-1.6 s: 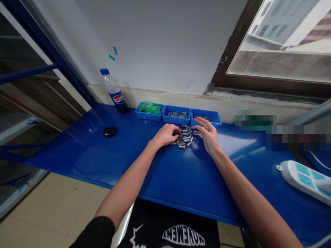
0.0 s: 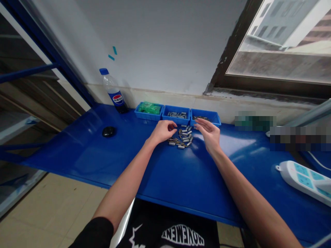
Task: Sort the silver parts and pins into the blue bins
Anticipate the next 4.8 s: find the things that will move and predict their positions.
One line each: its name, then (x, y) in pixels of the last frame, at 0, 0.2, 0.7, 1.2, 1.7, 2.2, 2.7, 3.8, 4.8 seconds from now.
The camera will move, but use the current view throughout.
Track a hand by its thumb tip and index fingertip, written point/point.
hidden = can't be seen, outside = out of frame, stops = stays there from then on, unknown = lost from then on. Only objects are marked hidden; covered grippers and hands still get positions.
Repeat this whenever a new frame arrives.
thin metal pin: hidden hidden hidden (177, 134) (187, 129) (197, 121) hidden hidden hidden
left hand: (177, 131)/(178, 129) (177, 134)/(178, 131) (177, 134)/(178, 134) (176, 133)/(177, 133) (186, 131)/(185, 129) (178, 136)/(179, 133) (177, 134)/(182, 130) (179, 134)/(182, 128) (184, 131)/(185, 127)
right hand: (196, 125)/(197, 121) (197, 125)/(198, 119) (197, 125)/(196, 121) (197, 125)/(196, 122) (189, 130)/(188, 128) (198, 124)/(200, 119) (197, 125)/(197, 122) (193, 126)/(194, 125) (190, 129)/(189, 127)

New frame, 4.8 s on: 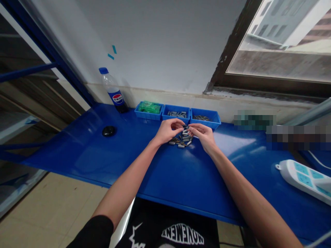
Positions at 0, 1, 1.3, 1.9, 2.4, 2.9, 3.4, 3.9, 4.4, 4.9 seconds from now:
silver metal cylinder: hidden hidden hidden (184, 128) (180, 119) hidden hidden hidden hidden hidden
left hand: (184, 130)/(185, 126) (185, 136)/(186, 134) (181, 136)/(184, 133) (185, 130)/(186, 126) (182, 123)/(182, 118) (182, 130)/(188, 126) (178, 132)/(182, 131) (179, 132)/(183, 130) (172, 130)/(177, 130) (175, 128)/(180, 128)
right hand: (190, 128)/(189, 126) (200, 123)/(198, 120) (199, 124)/(196, 121) (189, 129)/(188, 127) (193, 127)/(192, 126) (190, 132)/(187, 127) (188, 134)/(185, 130) (189, 133)/(186, 130) (185, 134)/(183, 129) (185, 133)/(184, 130)

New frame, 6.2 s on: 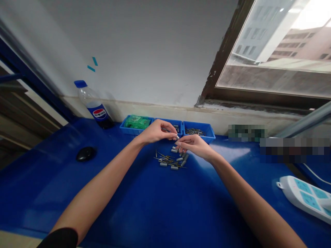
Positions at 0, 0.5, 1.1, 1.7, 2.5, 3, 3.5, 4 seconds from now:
silver metal cylinder: hidden hidden hidden (194, 150) (184, 136) (173, 131) hidden hidden
left hand: (178, 136)/(177, 135) (177, 138)/(179, 138) (177, 144)/(179, 144) (177, 145)/(179, 145) (181, 143)/(181, 139) (174, 132)/(175, 130) (177, 135)/(180, 134) (178, 136)/(180, 136)
right hand: (176, 144)/(175, 147) (188, 148)/(177, 146) (186, 148)/(183, 147) (198, 153)/(189, 151) (185, 138)/(184, 135) (182, 149)/(181, 143) (180, 153)/(179, 151) (180, 151)/(180, 151)

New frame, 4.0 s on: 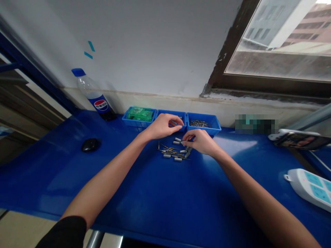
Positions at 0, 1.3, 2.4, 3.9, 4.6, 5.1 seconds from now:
silver metal cylinder: (184, 143) (177, 118) hidden hidden hidden hidden
silver metal cylinder: (178, 139) (177, 139) (182, 130) (179, 121) hidden hidden
silver metal cylinder: (176, 143) (176, 143) (176, 143) (177, 142) (185, 128) (176, 119)
left hand: (182, 128)/(185, 127) (176, 120)/(178, 119) (180, 130)/(182, 130) (179, 122)/(180, 122) (184, 130)/(184, 128) (176, 121)/(177, 119)
right hand: (184, 143)/(183, 142) (184, 141)/(175, 141) (183, 134)/(182, 131) (177, 143)/(178, 143) (184, 132)/(187, 128) (181, 143)/(184, 136)

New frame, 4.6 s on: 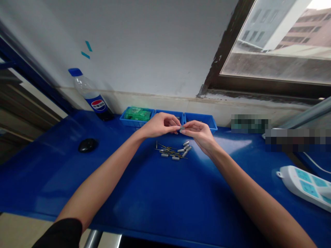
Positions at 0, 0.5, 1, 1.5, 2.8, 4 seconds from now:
silver metal cylinder: (182, 128) (173, 119) hidden hidden hidden hidden
silver metal cylinder: (186, 143) (185, 143) (185, 143) (180, 137) (174, 119) hidden
left hand: (181, 129)/(181, 128) (173, 121)/(174, 119) (177, 128)/(179, 128) (178, 129)/(180, 129) (174, 121)/(174, 119) (177, 126)/(179, 126)
right hand: (181, 132)/(184, 128) (179, 143)/(181, 136) (180, 145)/(181, 140) (179, 137)/(179, 136) (179, 139)/(181, 137) (185, 145)/(182, 142)

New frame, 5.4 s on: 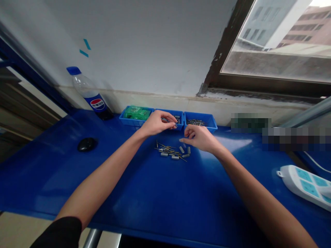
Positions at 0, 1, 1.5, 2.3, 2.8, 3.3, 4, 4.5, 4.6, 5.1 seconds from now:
silver metal cylinder: (182, 149) (185, 141) (186, 140) (180, 129) (176, 119) hidden hidden hidden hidden hidden
silver metal cylinder: (186, 156) (186, 156) (186, 156) (186, 156) (186, 156) (183, 146) (182, 134) (182, 130) (181, 129) (173, 119)
silver metal cylinder: (189, 150) (189, 150) (189, 150) (189, 150) (189, 150) (190, 143) (187, 144) stops
left hand: (176, 125)/(178, 124) (177, 125)/(179, 125) (178, 127)/(180, 127) (181, 128)/(181, 128) (174, 122)/(177, 120) (179, 129)/(182, 129) (179, 129)/(182, 128) (182, 129)/(183, 128) (182, 129)/(181, 128) (173, 119)/(173, 119)
right hand: (180, 141)/(186, 137) (189, 145)/(188, 144) (189, 143)/(186, 140) (180, 129)/(184, 129) (189, 158)/(185, 144) (185, 148)/(186, 147) (182, 137)/(183, 138) (181, 132)/(185, 129) (180, 132)/(184, 129) (186, 142)/(185, 141)

